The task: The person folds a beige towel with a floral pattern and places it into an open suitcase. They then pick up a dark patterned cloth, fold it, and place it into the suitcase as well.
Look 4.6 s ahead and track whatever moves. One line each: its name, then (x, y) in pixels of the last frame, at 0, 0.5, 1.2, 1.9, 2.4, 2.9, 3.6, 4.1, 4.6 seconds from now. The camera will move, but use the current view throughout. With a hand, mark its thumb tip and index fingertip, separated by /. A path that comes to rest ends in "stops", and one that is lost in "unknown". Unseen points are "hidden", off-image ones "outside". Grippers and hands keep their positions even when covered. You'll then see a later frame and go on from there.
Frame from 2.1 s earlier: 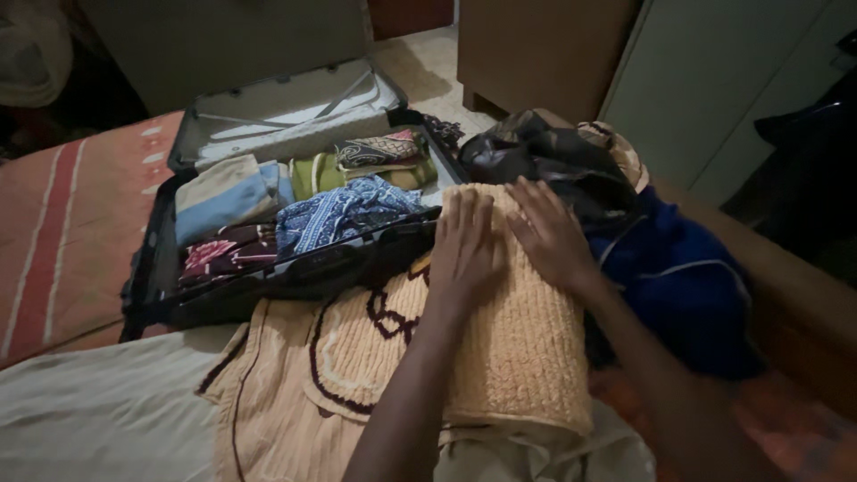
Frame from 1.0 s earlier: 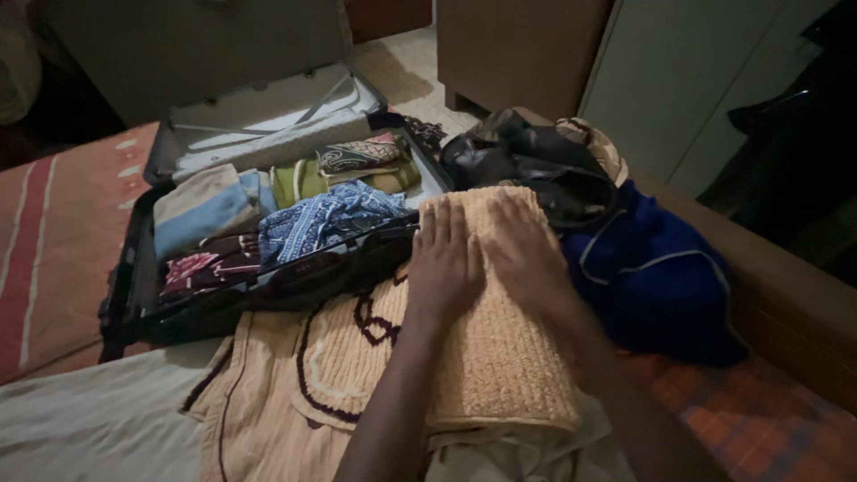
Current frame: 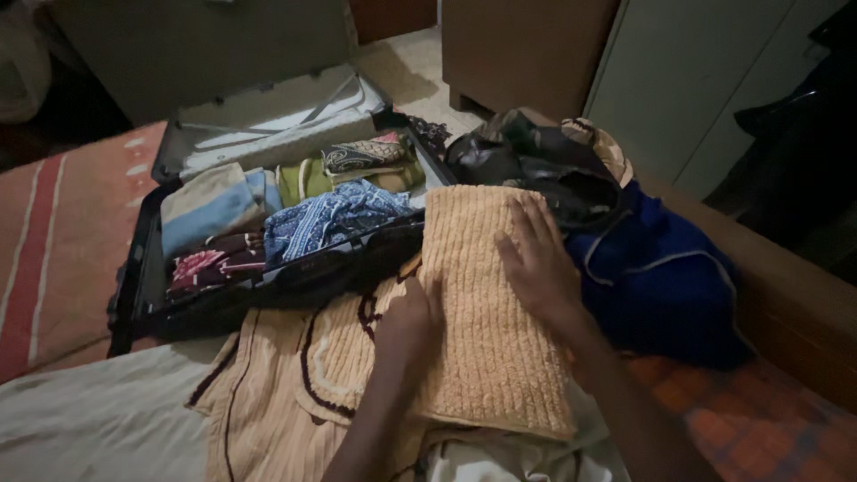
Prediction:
beige towel with floral pattern: (442, 343) (439, 343) (435, 340) (427, 342) (429, 344) (430, 344) (437, 342) (457, 344) (502, 338)
left hand: (439, 280)/(419, 294) (505, 310)/(480, 261) (478, 316)/(465, 265) (493, 316)/(473, 269) (455, 313)/(449, 265) (503, 311)/(489, 268) (443, 326)/(413, 345) (438, 338)/(435, 355) (513, 354)/(485, 362)
right hand: (502, 238)/(517, 200) (502, 240)/(516, 201) (482, 296)/(493, 252) (480, 309)/(488, 258) (490, 289)/(485, 256) (503, 295)/(501, 252) (530, 293)/(550, 293) (550, 277)/(545, 281) (612, 296)/(602, 274)

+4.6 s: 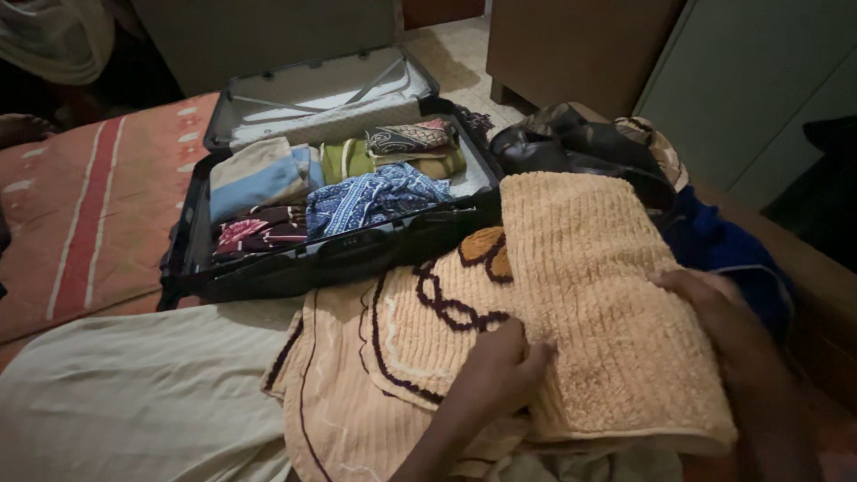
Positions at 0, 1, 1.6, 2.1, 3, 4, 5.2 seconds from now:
beige towel with floral pattern: (542, 328) (571, 294) (558, 288) (505, 318) (560, 301) (549, 303) (506, 306)
left hand: (554, 345)/(522, 350) (597, 272)/(554, 252) (562, 296)/(529, 264) (464, 262)/(479, 255) (511, 256)/(532, 256) (485, 261)/(479, 258) (431, 257)/(421, 287)
right hand: (667, 296)/(656, 274) (688, 196)/(666, 212) (606, 206)/(621, 187) (528, 250)/(510, 235) (612, 221)/(576, 219) (607, 233)/(580, 245) (548, 248)/(536, 234)

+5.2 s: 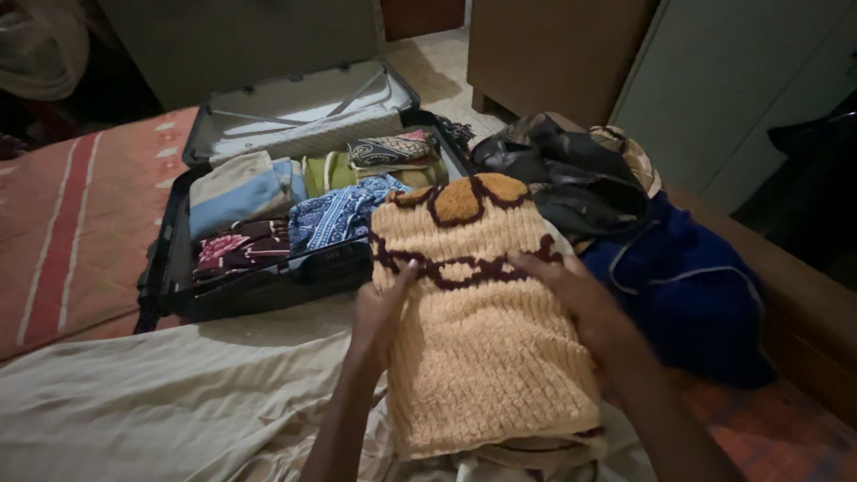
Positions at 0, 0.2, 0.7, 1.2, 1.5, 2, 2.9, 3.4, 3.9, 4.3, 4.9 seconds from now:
beige towel with floral pattern: (485, 315) (488, 295) (504, 276) (505, 243) (537, 204) (545, 185) (535, 272) (538, 280) (541, 274) (534, 259) (518, 234)
left hand: (413, 269)/(404, 299) (419, 232)/(405, 261) (485, 168)/(474, 195) (502, 118)/(469, 151) (461, 147)/(419, 134) (362, 272)/(454, 266) (406, 265)/(428, 281) (442, 281)/(439, 289) (476, 354)/(420, 291) (506, 355)/(497, 274) (467, 256)/(479, 188)
right hand: (519, 257)/(509, 244) (543, 233)/(531, 232) (631, 278)/(567, 256) (599, 285)/(548, 254) (632, 264)/(588, 227) (658, 242)/(607, 199) (654, 315)/(600, 281) (713, 306)/(655, 284) (687, 279)/(691, 267) (662, 263)/(682, 236) (616, 246)/(639, 177)

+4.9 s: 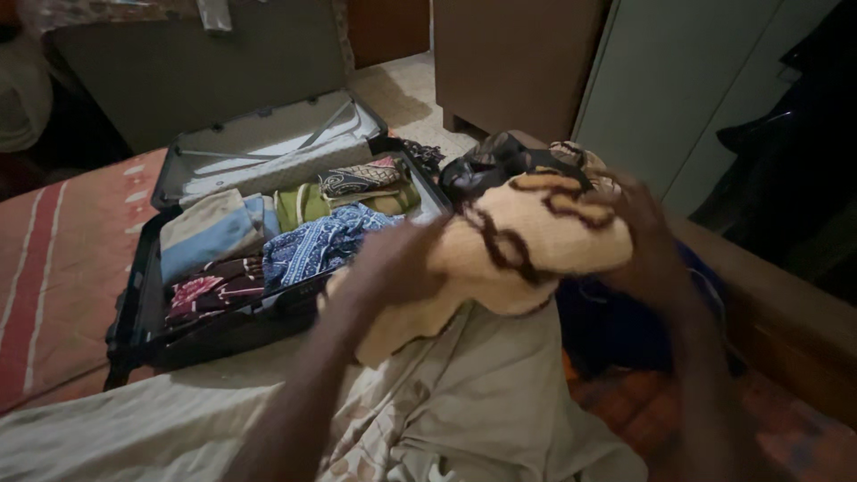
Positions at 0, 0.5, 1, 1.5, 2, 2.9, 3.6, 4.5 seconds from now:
beige towel with floral pattern: (482, 257) (506, 274) (510, 322) (512, 326) (513, 327) (511, 312) stops
left hand: (435, 282)/(442, 214) (433, 220)/(432, 192) (534, 307)/(489, 239) (530, 326)/(496, 268) (469, 326)/(477, 298) (499, 349)/(506, 320) (502, 390)/(513, 360) (475, 375)/(486, 347)
right hand: (576, 262)/(589, 197) (626, 159)/(625, 129) (553, 233)/(566, 214) (566, 279)/(557, 245) (621, 293)/(601, 269) (601, 312)/(617, 291) (633, 328)/(631, 308) (631, 326)/(631, 297)

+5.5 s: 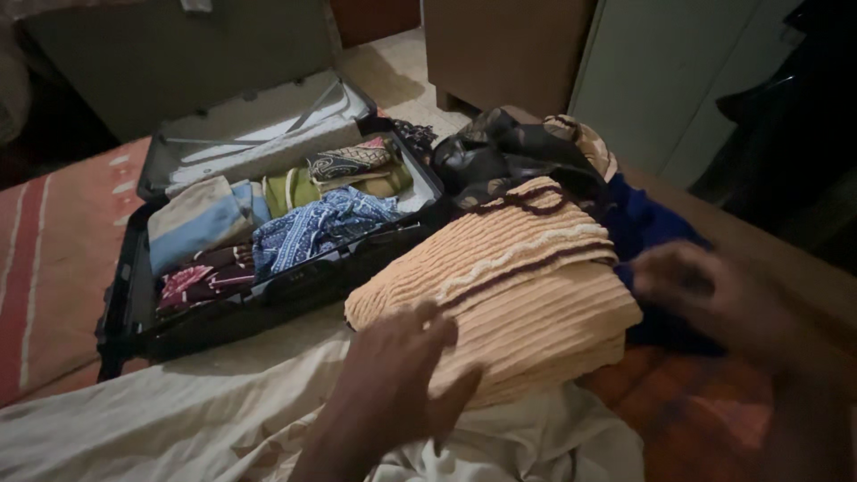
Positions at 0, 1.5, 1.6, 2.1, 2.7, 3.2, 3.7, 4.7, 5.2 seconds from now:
beige towel with floral pattern: (493, 292) (478, 307) (478, 306) (484, 303) (482, 302) (483, 298) (482, 303) (478, 306) (485, 301)
left hand: (470, 381)/(450, 352) (512, 260)/(489, 223) (508, 261)/(489, 225) (511, 262)/(488, 226) (498, 260)/(480, 225) (441, 253)/(427, 243) (384, 268)/(368, 285) (492, 264)/(458, 239) (495, 290)/(463, 239)
right hand: (631, 277)/(636, 277) (523, 263)/(520, 229) (542, 272)/(546, 229) (524, 238)/(527, 202) (495, 245)/(494, 213) (503, 238)/(494, 217) (507, 240)/(497, 220) (516, 235)/(505, 214) (482, 272)/(487, 244)

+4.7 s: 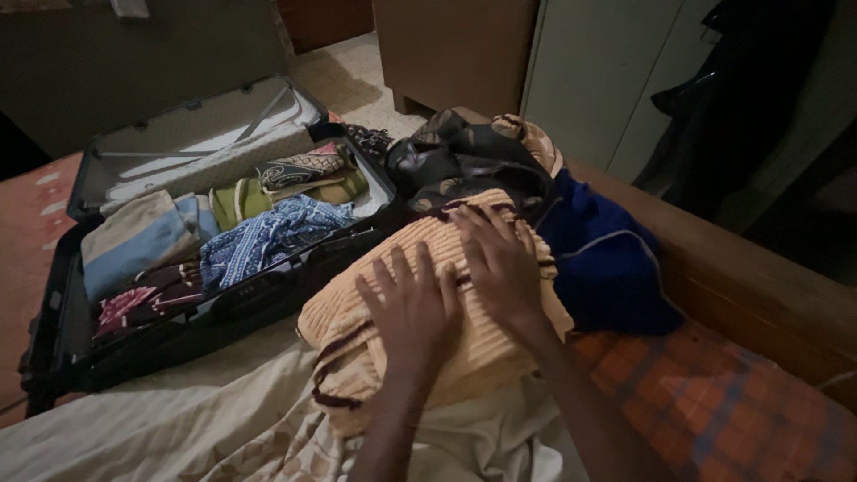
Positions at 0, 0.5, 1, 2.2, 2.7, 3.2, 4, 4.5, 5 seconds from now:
left hand: (446, 263)/(413, 241) (451, 289)/(417, 240) (447, 269)/(415, 242) (446, 271)/(415, 245) (446, 272)/(416, 246) (436, 259)/(412, 246) (344, 291)/(342, 298) (452, 263)/(425, 233) (366, 279)/(357, 273)
right hand: (468, 234)/(457, 214) (437, 272)/(442, 244) (475, 254)/(501, 212) (473, 222)/(476, 192) (492, 252)/(514, 218) (465, 248)/(488, 209) (469, 252)/(486, 212) (479, 248)/(492, 213) (502, 243)/(519, 222)

